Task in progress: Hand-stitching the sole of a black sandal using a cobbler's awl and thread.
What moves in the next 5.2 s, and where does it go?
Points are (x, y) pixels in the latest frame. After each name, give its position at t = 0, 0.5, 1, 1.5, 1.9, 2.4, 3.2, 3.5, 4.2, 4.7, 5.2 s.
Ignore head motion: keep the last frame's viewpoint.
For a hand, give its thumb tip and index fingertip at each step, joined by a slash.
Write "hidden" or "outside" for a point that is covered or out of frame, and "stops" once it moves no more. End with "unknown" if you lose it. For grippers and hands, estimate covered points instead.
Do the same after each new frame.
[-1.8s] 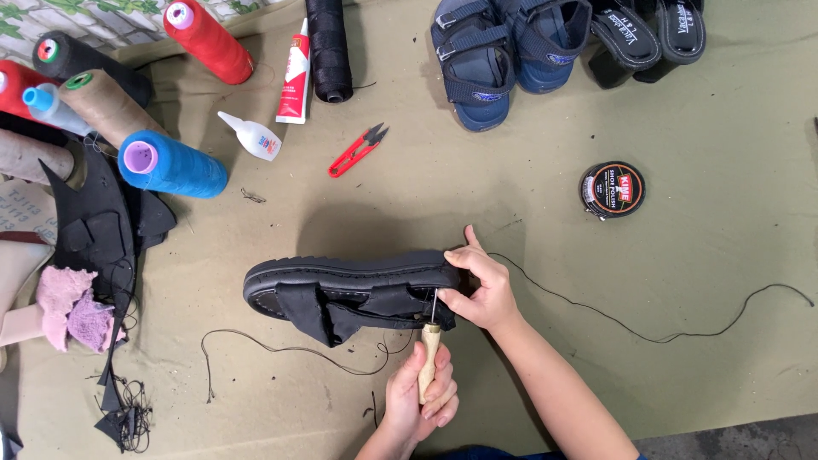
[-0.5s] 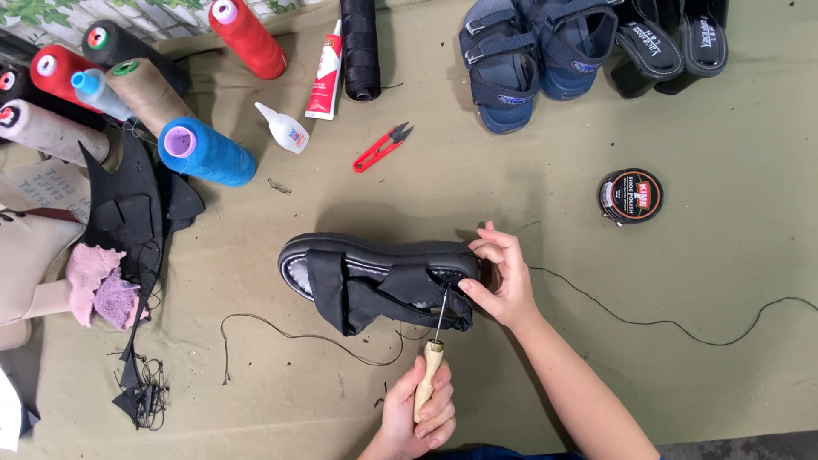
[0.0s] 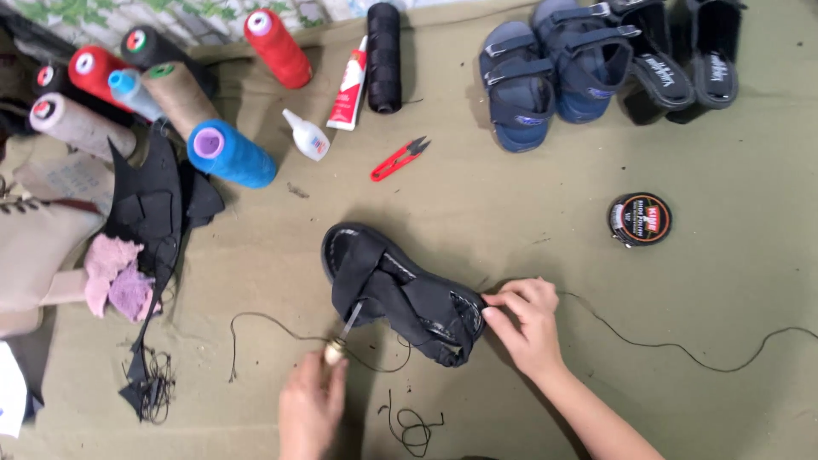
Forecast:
wooden-handled awl: (334, 353) (295, 308) (390, 253) (390, 252) (388, 253) (386, 253) (385, 252) (386, 253) (381, 254) (340, 249) (212, 338)
long black stitching thread: (645, 344) (612, 341) (613, 339) (607, 342) (596, 347) (589, 343) (581, 340) (593, 344) (527, 347) stops
left hand: (343, 367)/(334, 361) (316, 306)/(305, 304) (393, 262)/(378, 262) (388, 263)/(376, 261) (385, 262)/(374, 260) (379, 263)/(370, 259) (377, 263)/(369, 260) (381, 262)/(370, 260) (387, 264)/(372, 261) (352, 258)/(358, 260) (228, 343)/(211, 343)
right hand: (488, 306)/(485, 297) (459, 316)/(457, 312) (489, 290)/(491, 296) (503, 288)/(501, 299) (492, 305)/(490, 292) (490, 288)/(507, 230) (469, 307)/(452, 291) (450, 308)/(450, 312) outside/(761, 230) (436, 184)/(411, 184) (500, 312)/(492, 299)

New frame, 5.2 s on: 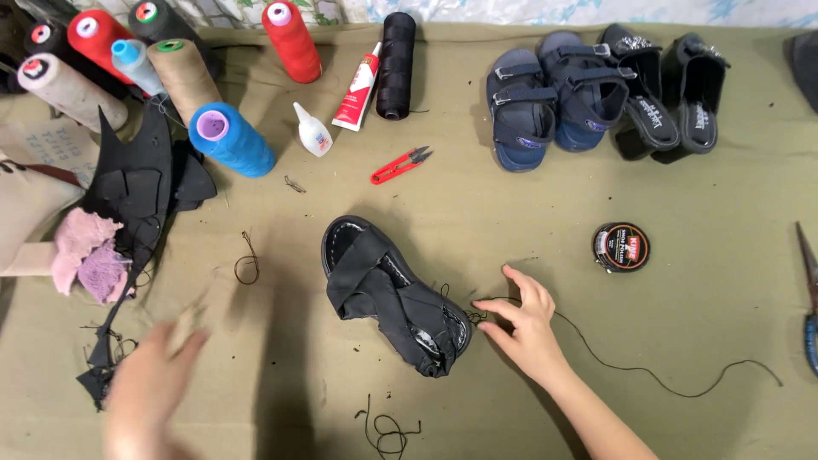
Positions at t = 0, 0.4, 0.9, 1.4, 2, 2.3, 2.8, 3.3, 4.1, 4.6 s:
black flat strappy sandal: (395, 296) (395, 296) (407, 307) (413, 306) (413, 303) (412, 303) (416, 310) (419, 311) (414, 314) (413, 330)
wooden-handled awl: (187, 325) (246, 313) (391, 219) (396, 219) (398, 220) (398, 219) (408, 228) (409, 231) (373, 225) (319, 277)
long black stitching thread: (607, 365) (626, 364) (669, 343) (594, 338) (595, 329) (605, 333) (612, 319) (586, 257) stops
left hand: (203, 331)/(184, 330) (268, 323)/(250, 314) (390, 238)/(381, 236) (382, 241)/(378, 239) (382, 243)/(383, 242) (383, 241)/(382, 241) (391, 250)/(392, 249) (390, 252)/(392, 253) (374, 238)/(362, 238) (334, 271)/(340, 269)
right hand: (483, 323)/(476, 310) (509, 322)/(519, 335) (619, 310)/(612, 317) (692, 325)/(681, 341) (699, 310)/(699, 329) (744, 317)/(735, 333) (753, 276)/(750, 303) (713, 145)/(710, 177) (504, 320)/(499, 324) (538, 340)/(528, 354)

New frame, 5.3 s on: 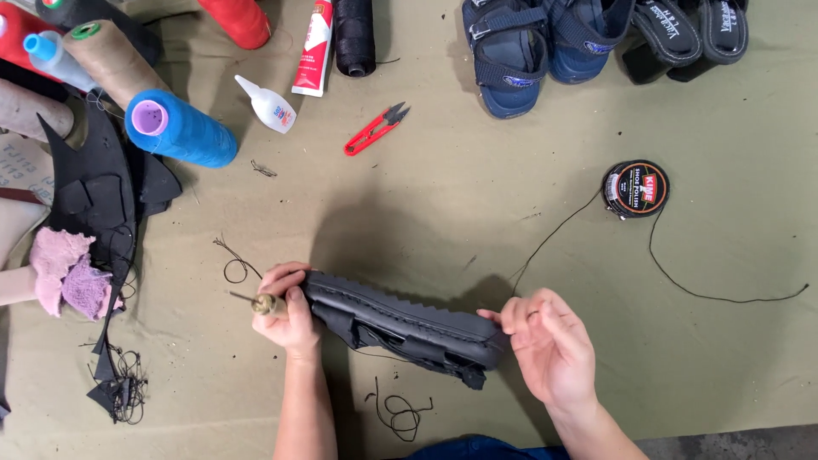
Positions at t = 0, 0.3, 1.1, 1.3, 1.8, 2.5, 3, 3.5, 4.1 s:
black flat strappy sandal: (401, 327) (405, 318) (398, 308) (398, 303) (391, 309) (382, 305) (384, 306) (389, 299) (386, 292)
wooden-handled awl: (266, 304) (272, 290) (290, 193) stops
long black stitching thread: (569, 220) (569, 218) (581, 234) stops
left hand: (295, 286)/(302, 278) (300, 272)/(305, 272) (280, 273)/(255, 259) (402, 368)/(376, 332) (420, 370)/(423, 358) (460, 343)/(463, 337) (408, 363)/(412, 358) (425, 391)/(434, 393) (408, 371)/(406, 379)
right hand: (539, 307)/(528, 330) (542, 327)/(541, 335) (460, 365)/(474, 327) (454, 365)/(473, 327) (454, 372)/(470, 320) (456, 365)/(467, 344) (448, 367)/(473, 321) (449, 359)/(488, 284) (454, 351)/(490, 280)

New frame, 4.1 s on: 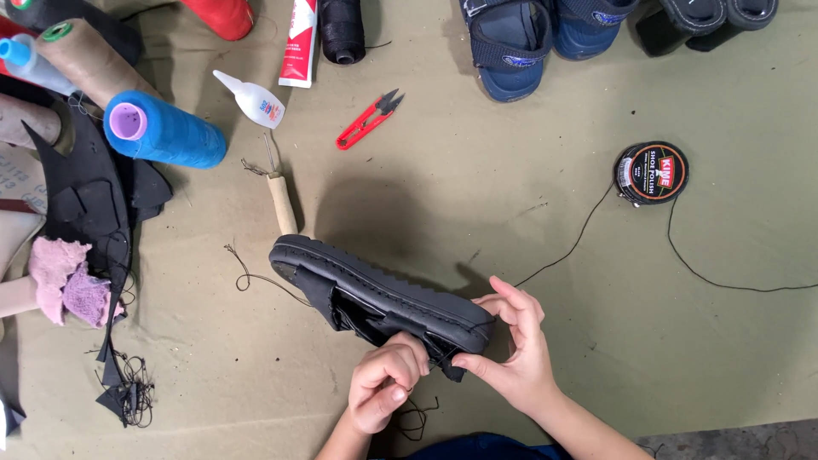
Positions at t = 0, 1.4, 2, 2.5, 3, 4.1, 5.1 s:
black flat strappy sandal: (381, 302) (401, 281) (399, 284) (368, 306) (374, 302) (377, 302) (384, 296)
long black stitching thread: (583, 230) (592, 226) (590, 229) (564, 230) (551, 232) (555, 229) (557, 224)
left hand: (404, 387)/(404, 393) (423, 364)/(419, 373) (395, 354)/(390, 362) (361, 351)/(357, 363) (371, 347)/(370, 354) stops
right hand: (454, 361)/(492, 283) (544, 285)/(551, 313) (536, 278)/(550, 307) (495, 342)/(509, 369) (514, 309)/(526, 337) (516, 304)/(531, 334) (582, 298)/(585, 318)

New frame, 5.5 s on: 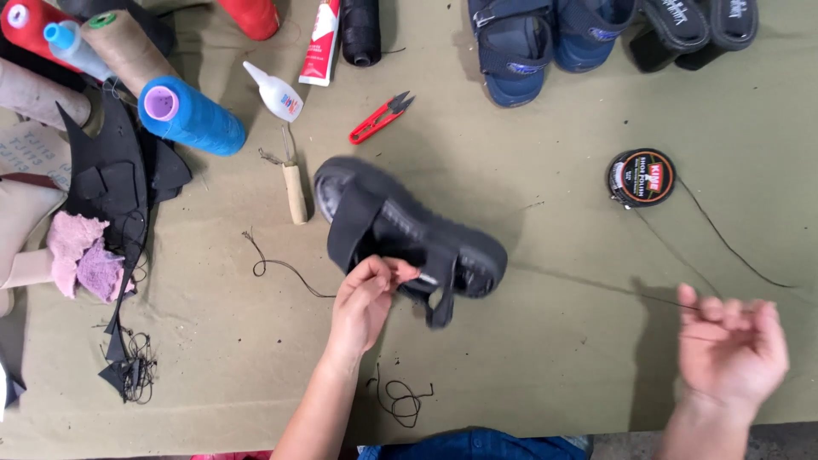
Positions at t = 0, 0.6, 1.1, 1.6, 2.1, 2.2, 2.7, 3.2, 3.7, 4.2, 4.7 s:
black flat strappy sandal: (406, 238) (425, 219) (422, 222) (406, 208) (383, 228) (384, 230) (382, 226) stops
wooden-handled awl: (293, 184) (293, 184) (293, 184) (293, 184) (292, 180) (295, 180) (389, 336) (415, 347) (414, 344) (414, 345) (423, 345)
long black stitching thread: (626, 291) (592, 271) (568, 256) stops
left hand: (385, 281)/(387, 290) (235, 361)/(247, 353) (399, 239)/(364, 218) (369, 241)/(364, 236) (298, 199)/(269, 172) (292, 202)/(271, 171) (384, 341)/(384, 315) (412, 354)/(410, 313) (409, 350)/(408, 309) (408, 350)/(410, 310) (418, 348)/(424, 313)

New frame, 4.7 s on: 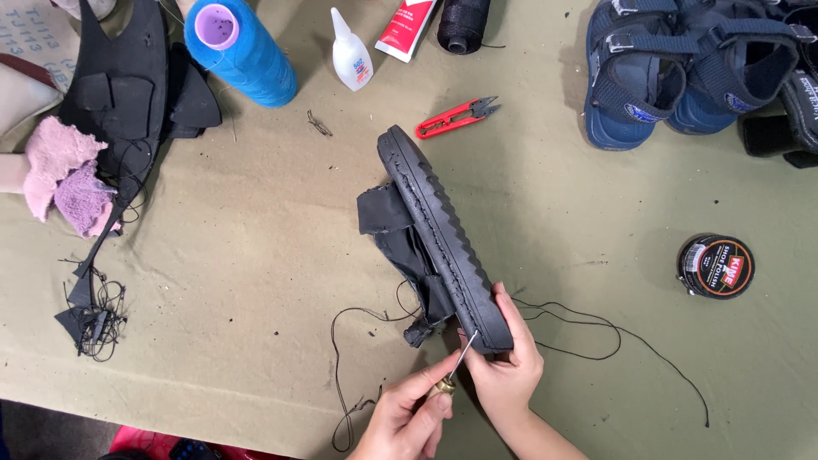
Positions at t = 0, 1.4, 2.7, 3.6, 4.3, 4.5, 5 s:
black flat strappy sandal: (437, 243) (433, 241) (441, 242) (408, 231) (425, 244) (423, 247) (433, 248)
wooden-handled awl: (442, 386) hidden (437, 378) hidden hidden (446, 341) (359, 366)
left hand: (445, 396)/(456, 354) (423, 352)/(418, 375) (428, 379)/(451, 354) (475, 313)/(476, 324) (455, 408)/(475, 383) (402, 383)/(444, 354) (357, 389)/(387, 347)
right hand: (457, 331)/(501, 295) (458, 333)/(495, 297) (480, 333)/(492, 309) (495, 334)/(510, 343) (494, 330)/(496, 315) (498, 331)/(494, 313) (495, 328)/(495, 302)

